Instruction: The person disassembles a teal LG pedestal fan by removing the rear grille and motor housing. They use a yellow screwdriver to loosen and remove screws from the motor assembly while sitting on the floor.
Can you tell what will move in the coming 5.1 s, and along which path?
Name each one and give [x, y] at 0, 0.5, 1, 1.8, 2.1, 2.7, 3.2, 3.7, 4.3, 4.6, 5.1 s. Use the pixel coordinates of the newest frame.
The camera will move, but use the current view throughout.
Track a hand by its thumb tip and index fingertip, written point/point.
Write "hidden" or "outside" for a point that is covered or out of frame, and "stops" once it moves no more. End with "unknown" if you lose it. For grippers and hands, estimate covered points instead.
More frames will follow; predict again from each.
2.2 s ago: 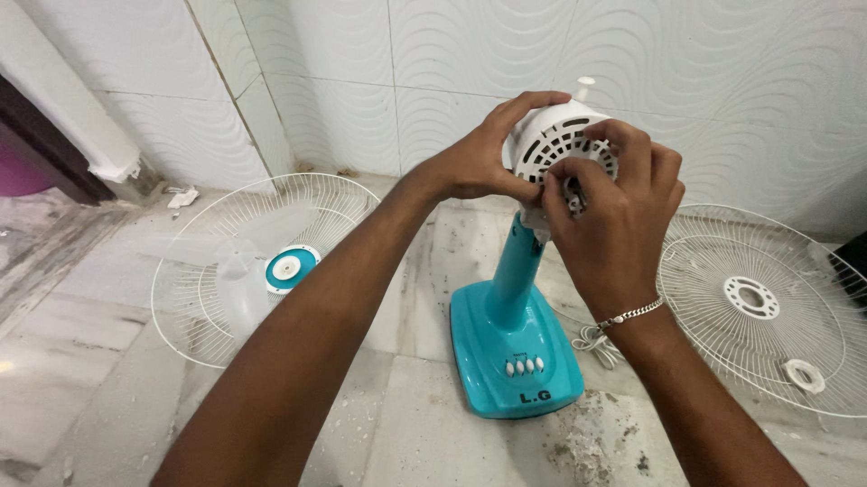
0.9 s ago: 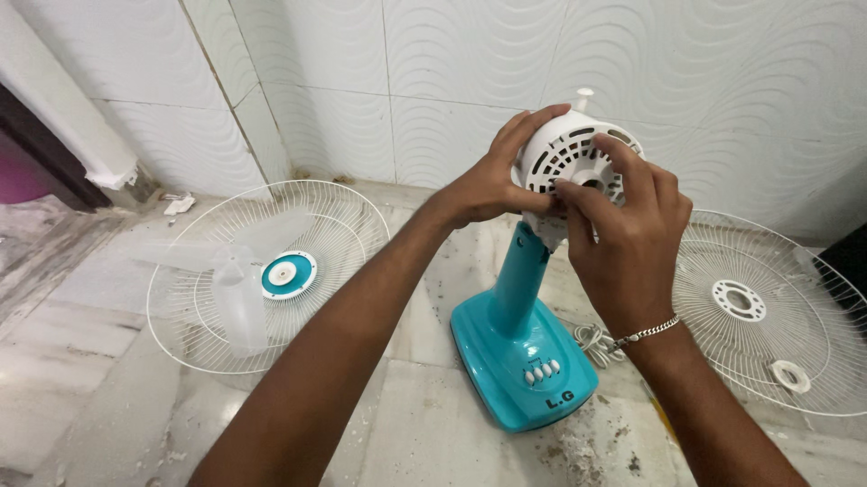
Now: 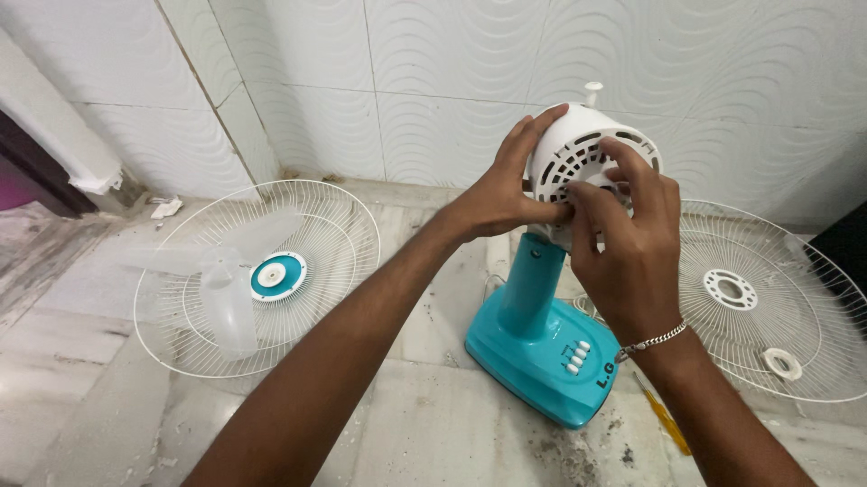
teal fan body with white motor housing: [539, 271] [531, 271] [522, 272] stops
left hand: [567, 217]/[562, 108] [565, 255]/[517, 133] [549, 251]/[509, 156] [528, 275]/[462, 166] [521, 190]/[501, 97] [543, 163]/[550, 129] [548, 166]/[550, 128] [549, 171]/[550, 127] [552, 174]/[557, 134] [554, 169]/[561, 128] [560, 168]/[566, 132]
right hand: [578, 208]/[575, 189] [569, 195]/[588, 161] [574, 184]/[602, 152] [555, 200]/[583, 164] [557, 208]/[584, 178] [570, 223]/[592, 200] [571, 223]/[577, 202] [570, 228]/[576, 206] [572, 230]/[575, 209] [577, 227]/[579, 205] [578, 227]/[583, 206]

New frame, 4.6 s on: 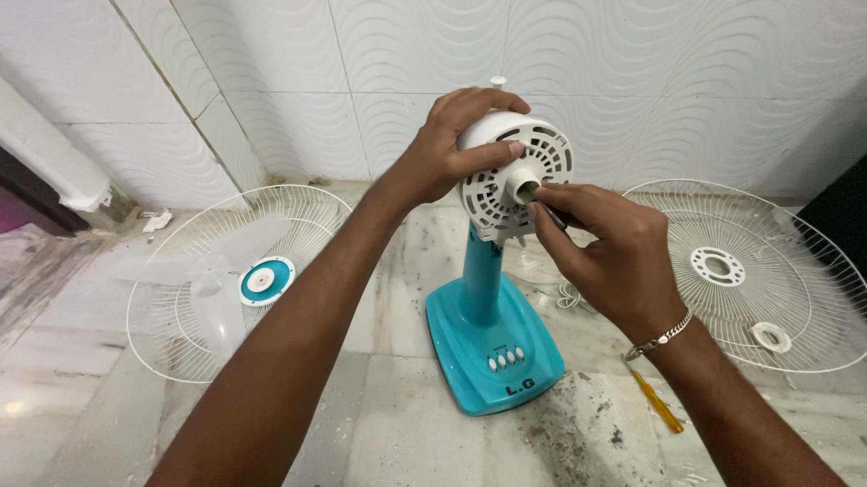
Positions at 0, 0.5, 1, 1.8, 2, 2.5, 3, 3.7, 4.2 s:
yellow screwdriver: [654, 399] [654, 399] [654, 399] [654, 399] [654, 399] [654, 399] [654, 399] [667, 349] hidden
right hand: [537, 213]/[537, 191] [537, 212]/[541, 192] [532, 215]/[543, 189] [511, 216]/[502, 198] [507, 221]/[496, 201] [583, 237]/[587, 213] [642, 373]/[659, 347] [656, 351]/[662, 345] [637, 261]/[637, 235]

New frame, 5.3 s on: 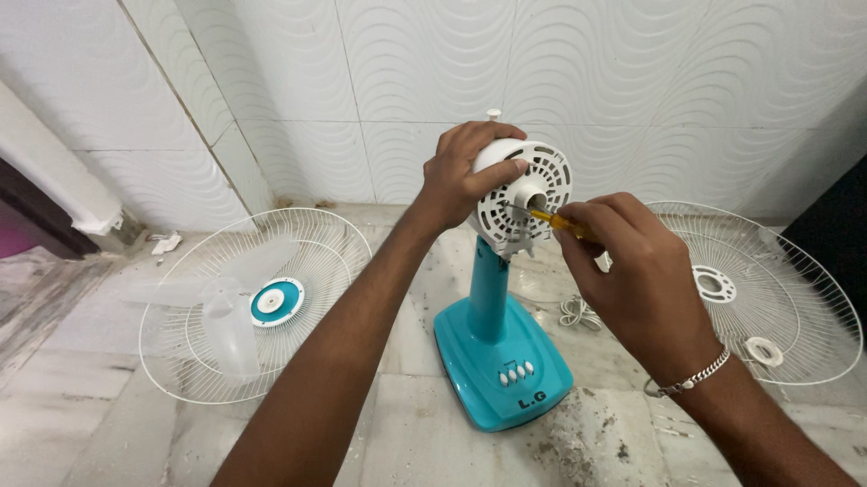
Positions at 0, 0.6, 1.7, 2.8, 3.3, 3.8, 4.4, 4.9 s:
yellow screwdriver: [558, 222] [547, 224] [565, 228] [558, 241] [553, 238] [547, 234] [554, 232] [546, 226]
right hand: [562, 237]/[566, 214] [555, 237]/[559, 217] [540, 227]/[572, 229] [536, 234]/[569, 236] [534, 230]/[566, 232] [535, 230]/[568, 235] [544, 240]/[573, 206] [544, 235]/[566, 230]

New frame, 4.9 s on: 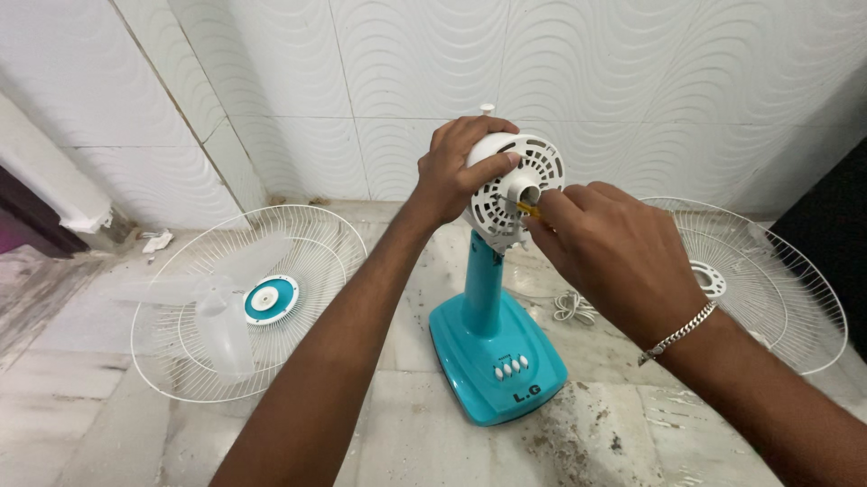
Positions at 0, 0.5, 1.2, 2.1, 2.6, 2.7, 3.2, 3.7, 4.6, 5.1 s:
right hand: [536, 228]/[558, 223] [523, 229]/[558, 213] [526, 223]/[560, 229] [529, 216]/[554, 207] [526, 220]/[554, 217] [528, 220]/[556, 217] [531, 223]/[557, 217] [524, 233]/[540, 214] [544, 219]/[547, 205] [534, 222]/[550, 210]

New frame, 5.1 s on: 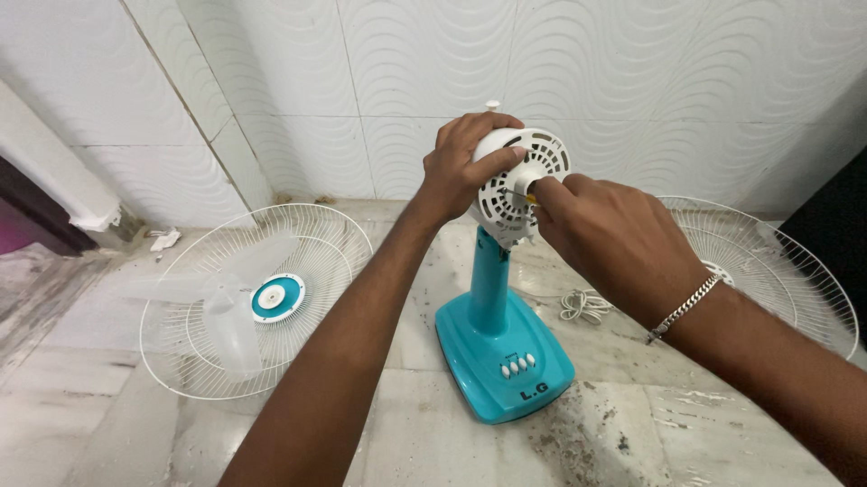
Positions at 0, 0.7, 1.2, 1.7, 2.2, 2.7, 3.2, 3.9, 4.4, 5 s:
yellow screwdriver: [532, 199] [552, 204] [530, 199] [536, 203] [531, 207] [534, 206] [526, 201] [536, 203] [532, 202] [528, 201]
right hand: [542, 220]/[558, 208] [555, 217]/[564, 187] [564, 220]/[552, 194] [536, 225]/[552, 195] [527, 219]/[563, 227] [542, 223]/[553, 200] [525, 222]/[554, 222] [536, 217]/[558, 209] [531, 210]/[564, 222] [541, 222]/[559, 213]

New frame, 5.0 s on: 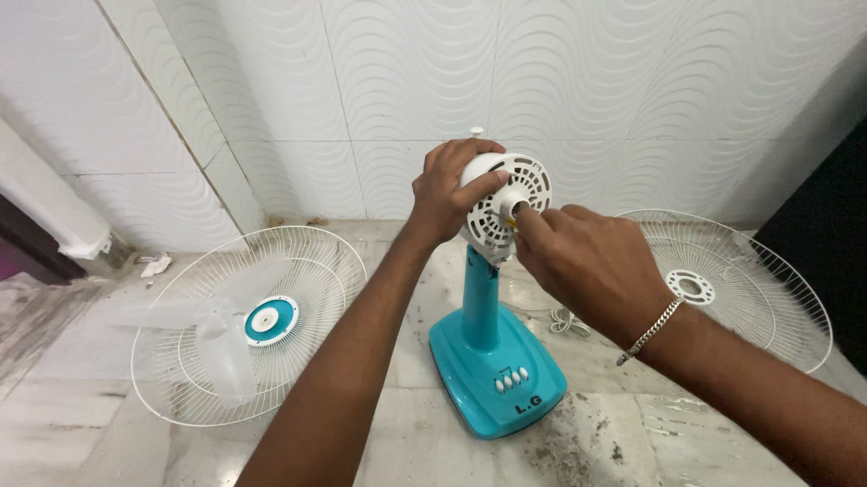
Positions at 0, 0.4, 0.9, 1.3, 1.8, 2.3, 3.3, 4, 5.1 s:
yellow screwdriver: [512, 222] [517, 224] [524, 226] [516, 228] [534, 235] [543, 236] hidden hidden [520, 228]
right hand: [525, 242]/[542, 232] [510, 232]/[543, 247] [526, 241]/[540, 212] [527, 249]/[542, 242] [509, 225]/[531, 225] [523, 242]/[547, 234] [531, 244]/[532, 230] [509, 229]/[526, 228] [520, 247]/[545, 236]

